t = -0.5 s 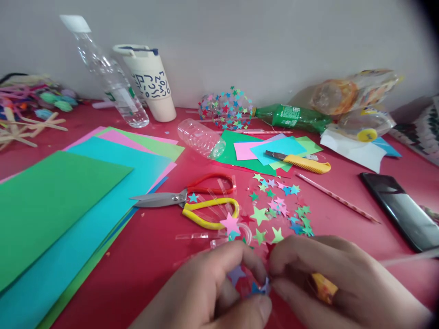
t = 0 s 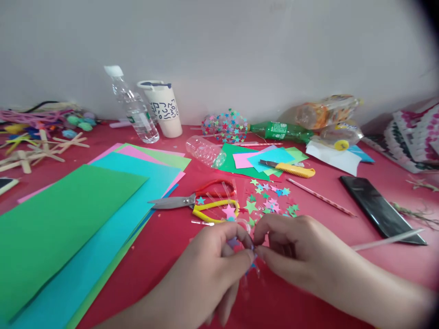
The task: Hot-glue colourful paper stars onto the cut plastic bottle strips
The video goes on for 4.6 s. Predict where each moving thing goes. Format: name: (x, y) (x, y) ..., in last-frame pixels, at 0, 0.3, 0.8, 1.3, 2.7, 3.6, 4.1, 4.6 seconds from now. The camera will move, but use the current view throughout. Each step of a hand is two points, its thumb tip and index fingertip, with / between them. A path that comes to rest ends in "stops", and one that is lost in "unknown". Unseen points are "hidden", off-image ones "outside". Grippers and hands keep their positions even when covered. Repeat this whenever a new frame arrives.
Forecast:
clear plastic bottle cut into strips, decorated with stars: (241, 239) (240, 238) (245, 242) (246, 241) (246, 229) (238, 233) (237, 237) (229, 240)
purple paper star: (252, 250) (249, 248) (248, 237) (253, 236) (237, 232) hidden hidden hidden
left hand: (254, 248)/(257, 260) (251, 245)/(254, 259) (250, 237)/(253, 246) (255, 236)/(251, 248) (230, 236)/(235, 221) (220, 239)/(229, 230) (223, 231)/(234, 230) (208, 237)/(230, 230)
right hand: (264, 252)/(259, 254) (262, 249)/(255, 252) (265, 242)/(258, 243) (266, 227)/(261, 231) (312, 205)/(306, 217) (261, 226)/(249, 232) (250, 226)/(236, 232) (233, 235)/(226, 232)

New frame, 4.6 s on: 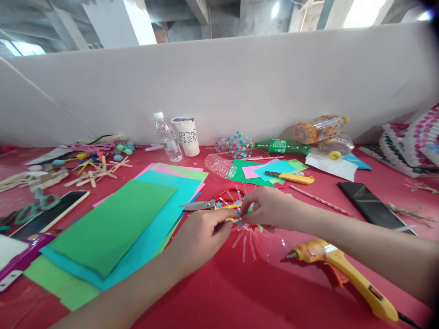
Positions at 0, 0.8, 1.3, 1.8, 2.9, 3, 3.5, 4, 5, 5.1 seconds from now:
clear plastic bottle cut into strips, decorated with stars: (244, 224) (244, 223) (246, 218) (246, 221) (273, 205) (282, 198) (268, 191) (266, 194) stops
purple paper star: hidden hidden hidden hidden (279, 218) (289, 211) (283, 207) (284, 207) stops
left hand: (229, 221)/(244, 218) (234, 220)/(247, 217) (226, 216)/(228, 220) (230, 211)/(223, 203) (255, 206)/(257, 198) (263, 200)/(261, 189) (269, 204)/(246, 175) (278, 220)/(235, 181) (272, 218)/(236, 187) (273, 218)/(239, 186)
right hand: (246, 220)/(241, 220) (248, 218)/(245, 217) (255, 210)/(257, 215) (257, 214)/(260, 221) (292, 186)/(285, 192) (307, 177)/(299, 181) (340, 185)/(331, 183) (305, 208)/(293, 206) (304, 207)/(292, 203) (301, 210)/(290, 206)

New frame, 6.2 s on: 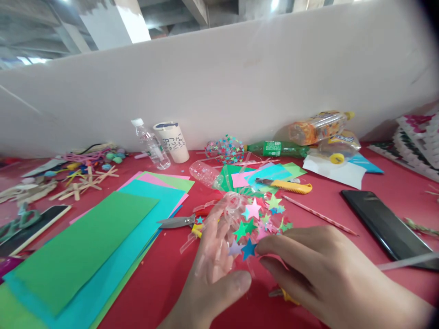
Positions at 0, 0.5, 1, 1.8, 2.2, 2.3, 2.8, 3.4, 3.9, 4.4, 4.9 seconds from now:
clear plastic bottle cut into strips, decorated with stars: (241, 228) (245, 229) (242, 221) (220, 242) (217, 274) (218, 273) (236, 259) (230, 256) stops
purple paper star: hidden hidden (255, 240) (226, 265) (220, 304) (222, 304) (231, 281) (218, 266) stops
left hand: (250, 267)/(221, 199) (250, 272)/(227, 200) (239, 249)/(222, 204) (217, 268)/(218, 260) (209, 291)/(224, 312) (209, 284)/(222, 302) (206, 292)/(212, 266) (212, 247)/(209, 223) (211, 221)/(208, 208) (214, 230)/(209, 211) (205, 221)/(202, 209)
right hand: (270, 255)/(258, 259) (270, 252)/(270, 266) (282, 251)/(272, 243) (255, 226)/(253, 214) (240, 248)/(243, 249) (241, 248)/(242, 245) (271, 232)/(270, 228) (289, 279)/(263, 269) (309, 220)/(299, 220) (295, 229)/(287, 232) (289, 216)/(288, 220)

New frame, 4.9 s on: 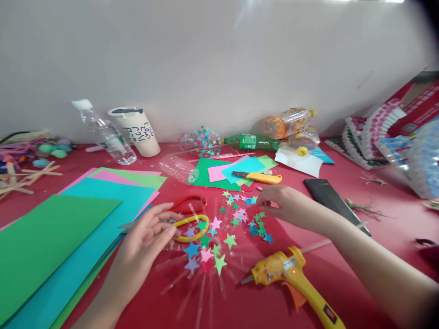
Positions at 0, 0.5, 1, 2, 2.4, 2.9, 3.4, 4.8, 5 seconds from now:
left hand: (175, 222)/(174, 209) (178, 222)/(176, 211) (177, 223)/(179, 216) (181, 224)/(180, 213) (177, 225)/(177, 214) (175, 221)/(176, 213) (170, 220)/(172, 214) stops
right hand: (262, 207)/(261, 211) (266, 229)/(266, 226) (264, 225)/(264, 228) (260, 207)/(246, 207) (261, 209)/(239, 210) (246, 205)/(240, 204) (229, 213)/(230, 208) (247, 199)/(246, 193) (249, 196)/(249, 191)

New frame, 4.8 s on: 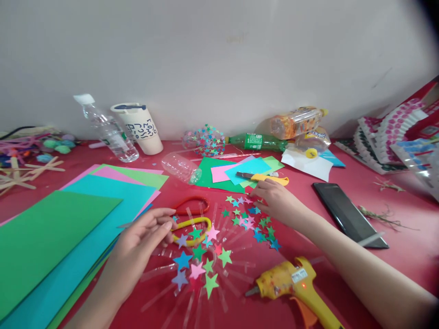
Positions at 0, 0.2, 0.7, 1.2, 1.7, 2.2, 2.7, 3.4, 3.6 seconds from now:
red paper star: hidden hidden hidden hidden hidden (254, 201) (254, 199) (225, 319) outside
left hand: (171, 221)/(172, 215) (172, 220)/(172, 215) (171, 221)/(173, 216) (172, 221)/(174, 216) (172, 222)/(174, 217) (170, 221)/(172, 218) (170, 222)/(172, 217) outside unknown
right hand: (251, 202)/(250, 196) (253, 199)/(253, 194) (255, 195)/(256, 193) (255, 198)/(256, 195) (251, 207)/(255, 206) (256, 199)/(258, 205) (257, 199)/(258, 203) (259, 309)/outside unknown

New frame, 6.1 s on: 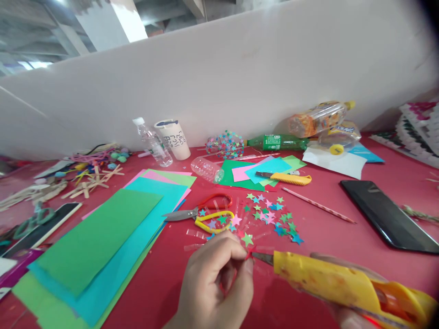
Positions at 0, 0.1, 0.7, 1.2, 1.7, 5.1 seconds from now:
yellow hot glue gun: hidden hidden hidden (332, 258) hidden outside
red paper star: (250, 254) (250, 254) (248, 252) (217, 224) (239, 245) hidden
left hand: (245, 256)/(245, 283) (245, 256)/(245, 283) (238, 263)/(251, 275) (213, 229)/(217, 244) (239, 245)/(236, 262) unknown

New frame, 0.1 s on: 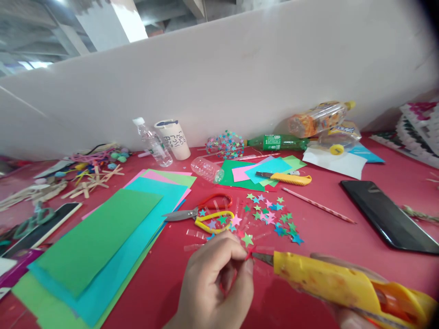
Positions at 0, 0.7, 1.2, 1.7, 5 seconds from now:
yellow hot glue gun: hidden hidden (332, 259) hidden outside
red paper star: (250, 254) (248, 252) (217, 225) (239, 245) hidden
left hand: (245, 256)/(245, 283) (238, 264)/(251, 275) (213, 229)/(217, 244) (239, 245)/(236, 262) unknown

